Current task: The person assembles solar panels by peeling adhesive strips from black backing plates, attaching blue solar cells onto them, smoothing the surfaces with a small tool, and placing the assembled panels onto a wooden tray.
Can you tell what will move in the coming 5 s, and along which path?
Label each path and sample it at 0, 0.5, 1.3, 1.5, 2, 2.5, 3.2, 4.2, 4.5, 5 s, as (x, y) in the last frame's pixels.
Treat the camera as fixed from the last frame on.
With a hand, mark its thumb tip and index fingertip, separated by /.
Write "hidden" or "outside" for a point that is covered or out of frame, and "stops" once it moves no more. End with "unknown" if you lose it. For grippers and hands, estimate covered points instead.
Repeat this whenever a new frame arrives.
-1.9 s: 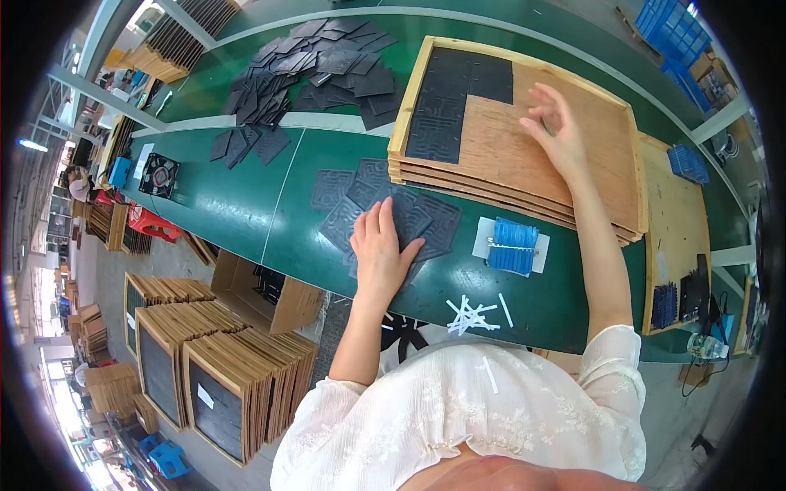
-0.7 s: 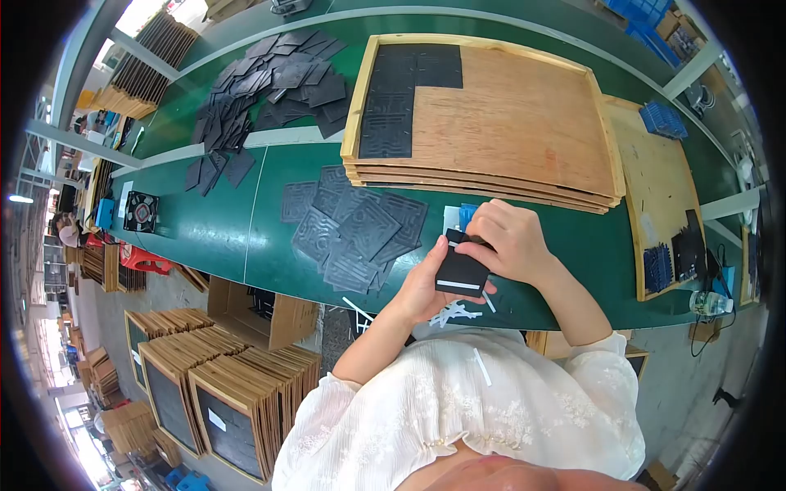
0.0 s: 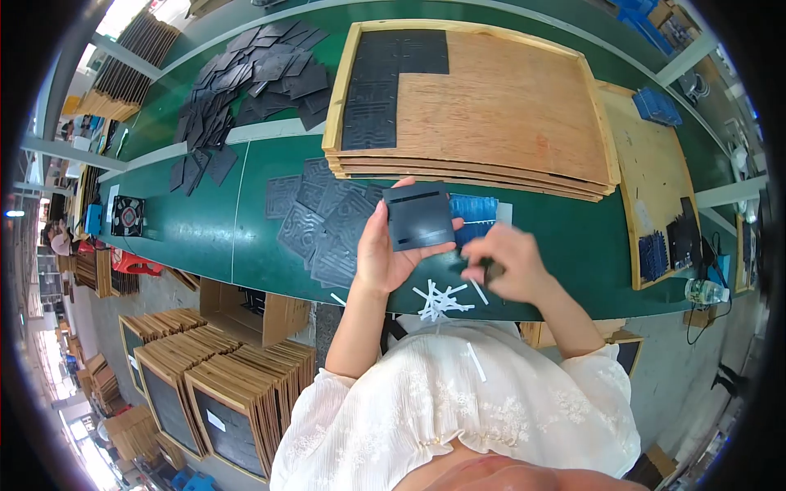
black backing plate: (419, 216) (415, 207) (433, 212) (446, 218) (447, 217) (450, 218) (452, 218) (459, 213) stops
blue solar cell: (474, 217) (474, 220) (474, 219) (466, 217) (460, 214) (458, 214) (458, 214) (461, 209) stops
small olive smoothing tool: (490, 269) (496, 236) (506, 236) (497, 235) (488, 235) (489, 233) (489, 232) (502, 218) (495, 216) (506, 212)
left hand: (378, 200)/(414, 177) (423, 250)/(397, 170) (448, 247)/(421, 175) (459, 255)/(437, 179) (459, 252)/(436, 180) (463, 254)/(439, 179) (466, 255)/(443, 179) (445, 221)/(439, 178) stops
right hand: (469, 274)/(469, 253) (479, 249)/(474, 204) (478, 253)/(478, 195) (470, 251)/(470, 195) (471, 247)/(466, 197) (470, 246)/(465, 195) (470, 242)/(464, 195) (469, 229)/(482, 168) (462, 221)/(476, 171) (477, 212)/(489, 168)

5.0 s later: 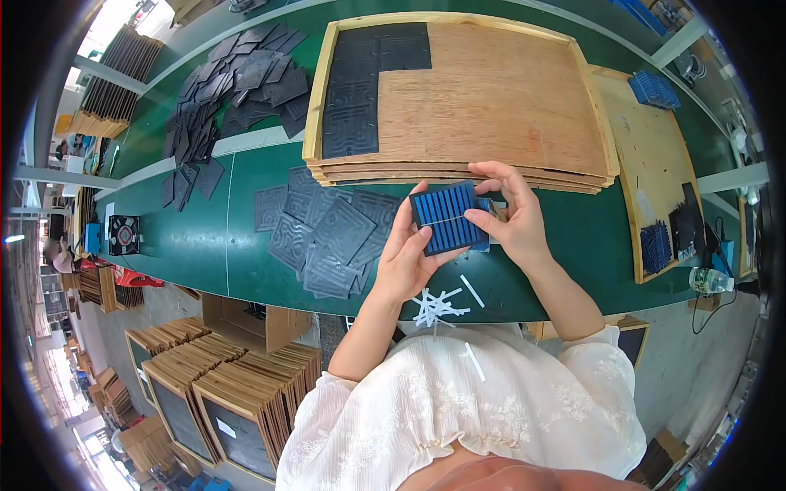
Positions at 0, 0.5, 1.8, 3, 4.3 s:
black backing plate: (447, 218) (443, 216) (430, 214) (452, 213) (401, 70)
blue solar cell: (447, 218) (442, 216) (430, 214) (452, 213) hidden
small olive smoothing tool: (497, 215) (489, 221) (483, 224) (509, 201) (431, 73)
left hand: (431, 228)/(425, 182) (439, 231)/(420, 182) (440, 236)/(407, 183) (426, 226)/(411, 188) (411, 224)/(434, 211)
right hand: (466, 216)/(476, 169) (456, 223)/(466, 176) (461, 232)/(466, 178) (481, 207)/(485, 172) (412, 93)/(412, 39)

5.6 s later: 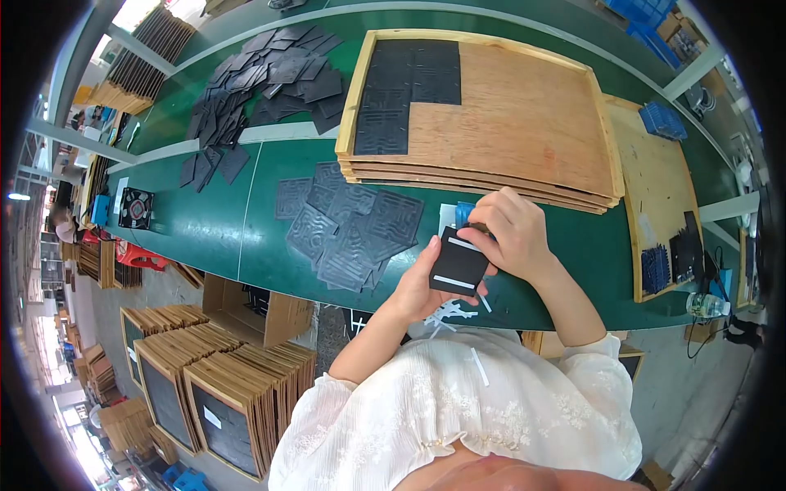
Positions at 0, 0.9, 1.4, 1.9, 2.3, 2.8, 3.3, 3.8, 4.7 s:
black backing plate: (459, 261) (421, 216) (422, 212) (435, 217) (451, 224) (452, 224) (456, 227) (456, 226) (465, 223)
blue solar cell: (464, 215) (464, 215) (484, 223) (487, 219) (468, 216) stops
small olive smoothing tool: hidden (501, 253) (501, 248) (512, 247) (496, 244) (494, 244) (495, 242) (495, 240) (500, 229)
left hand: (427, 232)/(478, 247) (401, 219)/(415, 179) (433, 249)/(408, 176) (450, 253)/(425, 180) (461, 259)/(443, 187) (465, 259)/(444, 187) (466, 261)/(447, 188) (466, 261)/(447, 187) (454, 232)/(449, 188)
right hand: (460, 238)/(478, 224) (478, 257)/(480, 225) (481, 255)/(481, 214) (482, 258)/(488, 203) (471, 255)/(472, 202) (474, 251)/(471, 203) (471, 248)/(471, 203) (473, 247)/(472, 202) (470, 235)/(485, 184)

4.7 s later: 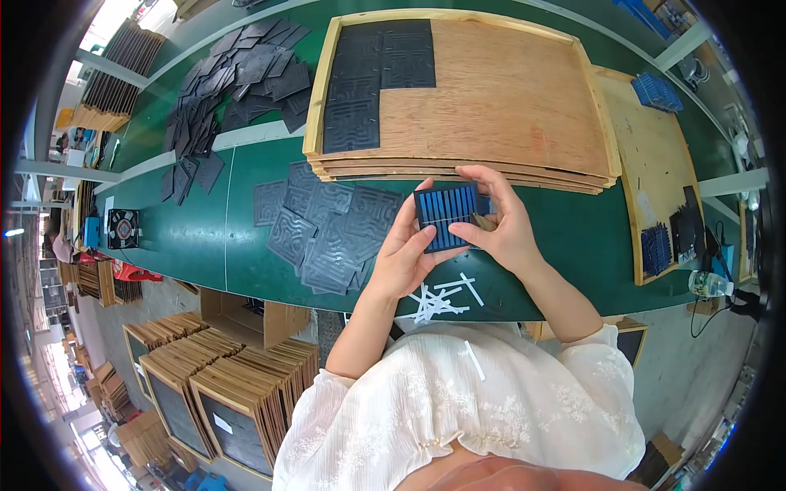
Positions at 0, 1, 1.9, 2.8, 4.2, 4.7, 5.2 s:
small olive smoothing tool: (485, 222) (477, 229) (474, 229) (485, 217) (500, 210) (511, 198) (482, 155)
left hand: (435, 229)/(427, 180) (440, 234)/(420, 178) (443, 236)/(418, 180) (437, 235)/(416, 179) (426, 224)/(421, 182) (419, 223)/(413, 214) (413, 219)/(417, 221)
right hand: (452, 231)/(465, 173) (451, 240)/(467, 169) (447, 239)/(466, 167) (461, 230)/(481, 158) (465, 216)/(478, 163) (481, 205)/(488, 166) (446, 269)/(439, 163)

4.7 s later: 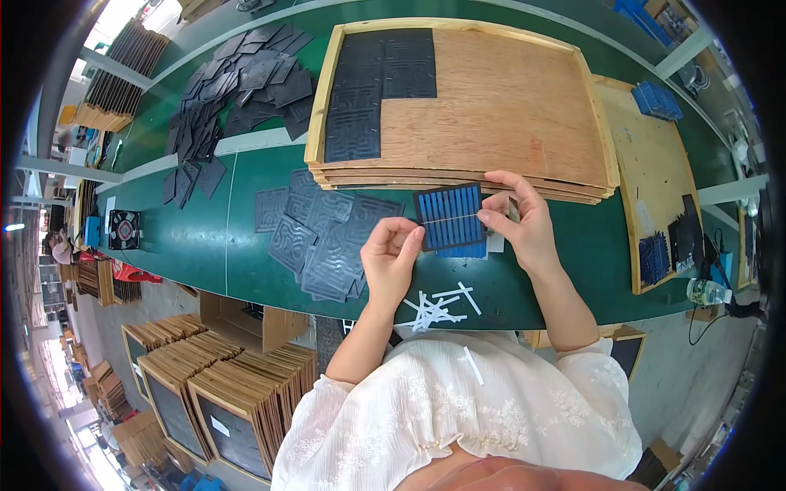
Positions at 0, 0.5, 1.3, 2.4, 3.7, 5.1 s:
black backing plate: (450, 217) (444, 224) (405, 103) stops
black backing plate: (372, 220) (372, 220) (372, 220) (440, 264) (398, 216) (433, 231)
blue solar cell: hidden hidden (437, 235) (437, 235) (458, 235) (441, 237)
small olive smoothing tool: (510, 209) (481, 166) (434, 106) hidden (483, 251) (480, 252)
left hand: (418, 232)/(412, 224) (412, 229)/(416, 231) (441, 253)/(448, 230) (405, 238)/(457, 246) (411, 255)/(378, 180) (446, 268)/(425, 192)
right hand: (480, 216)/(487, 177) (444, 279)/(439, 174) (413, 128)/(411, 70) (441, 245)/(459, 228) (465, 261)/(462, 216) (457, 261)/(454, 212)

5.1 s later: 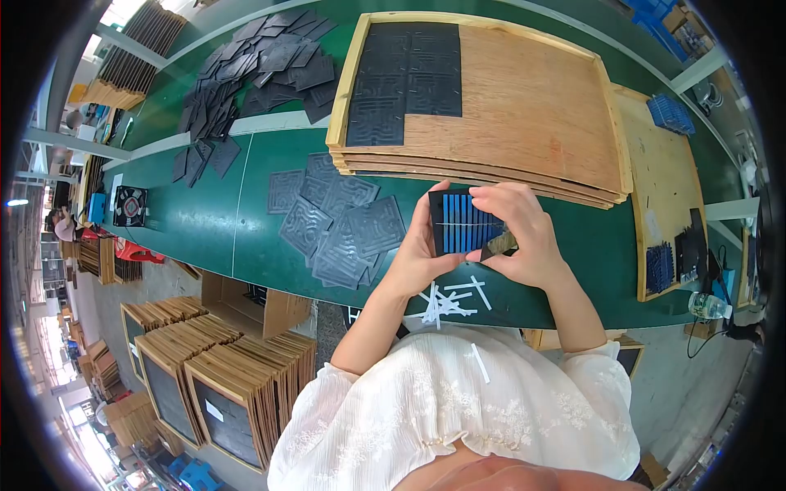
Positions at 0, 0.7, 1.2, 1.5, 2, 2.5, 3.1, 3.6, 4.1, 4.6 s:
blue solar cell: (469, 223) (467, 223) (467, 221) (467, 222) (469, 220) (470, 217) (467, 213) (465, 212) (463, 209) (457, 206)
small olive smoothing tool: (500, 244) (499, 242) (498, 241) (497, 241) (499, 238) (507, 233) (515, 223) stops
left hand: (463, 259)/(447, 182) (468, 262)/(451, 182) (471, 261)/(453, 183) (470, 261)/(451, 183) (455, 235)/(450, 184) (452, 227)/(450, 184) (455, 230)/(445, 183) stops
right hand: (475, 253)/(478, 202) (477, 249)/(472, 202) (478, 249)/(474, 202) (479, 248)/(473, 200) (480, 248)/(475, 200) (485, 245)/(482, 192) (484, 235)/(485, 202) (483, 234)/(481, 205) (484, 231)/(482, 200) (488, 228)/(483, 201)

